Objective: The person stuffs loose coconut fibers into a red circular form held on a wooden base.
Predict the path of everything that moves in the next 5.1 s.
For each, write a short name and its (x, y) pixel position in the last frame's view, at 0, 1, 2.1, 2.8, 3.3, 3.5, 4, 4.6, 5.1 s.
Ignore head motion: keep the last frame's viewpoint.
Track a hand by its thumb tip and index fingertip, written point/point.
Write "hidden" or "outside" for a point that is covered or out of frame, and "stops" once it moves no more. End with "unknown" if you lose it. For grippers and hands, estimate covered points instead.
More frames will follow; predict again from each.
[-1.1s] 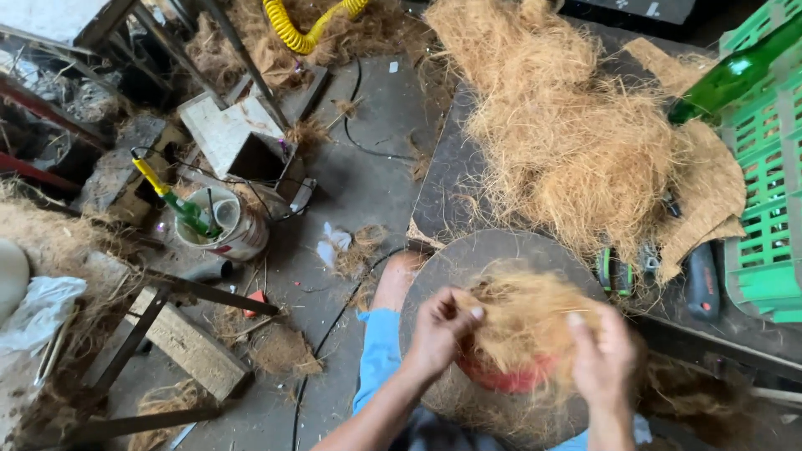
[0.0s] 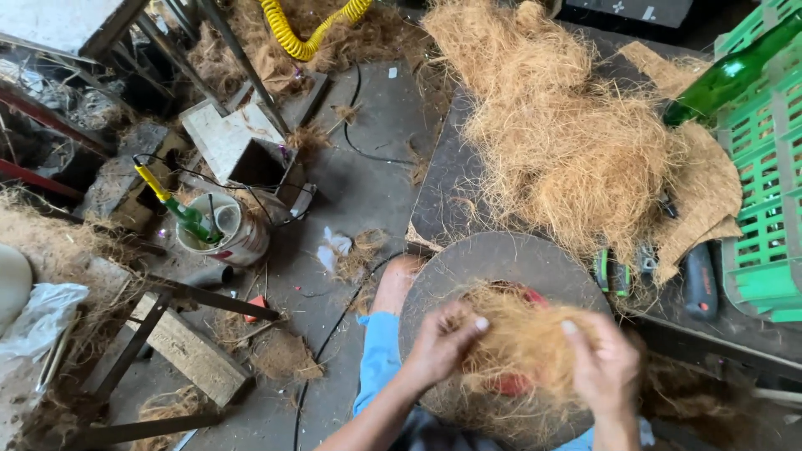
handful of coconut fibers: (524, 341) (506, 340) (497, 307) (516, 300) (503, 308) (509, 316) (520, 306) (529, 310) (553, 319)
left hand: (485, 322)/(482, 332) (470, 342)/(470, 300) (450, 281)/(445, 272) (504, 304)/(491, 271) (512, 321)/(492, 267) (473, 293)/(463, 270) (484, 318)/(499, 253) (472, 287)/(474, 264) (481, 279)/(479, 260)
right hand: (572, 328)/(571, 316) (563, 330)/(559, 317) (580, 302)/(577, 295) (552, 301)/(554, 288) (518, 318)/(530, 282) (582, 304)/(581, 294) (631, 303)/(639, 286) (656, 312)/(657, 303) (619, 302)/(622, 294)

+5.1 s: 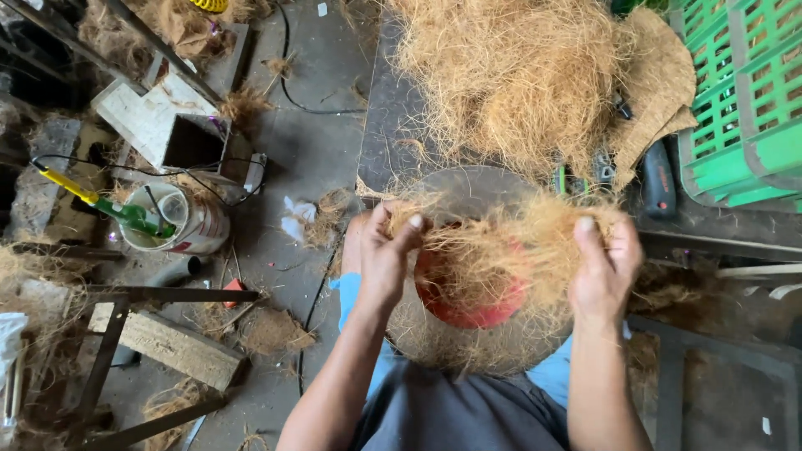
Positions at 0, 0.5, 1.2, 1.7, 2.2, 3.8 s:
handful of coconut fibers: (514, 251) (500, 249) (483, 245) (477, 254) (498, 245) (487, 262)
left hand: (429, 226)/(425, 206) (452, 240)/(447, 219) (464, 248)/(462, 217) (477, 252)/(464, 245) (480, 255)/(464, 229) (430, 245)/(426, 236)
right hand: (574, 222)/(577, 212) (580, 221)/(581, 205) (496, 245)/(498, 239) (478, 263)/(488, 238) (498, 243)/(511, 210) outside

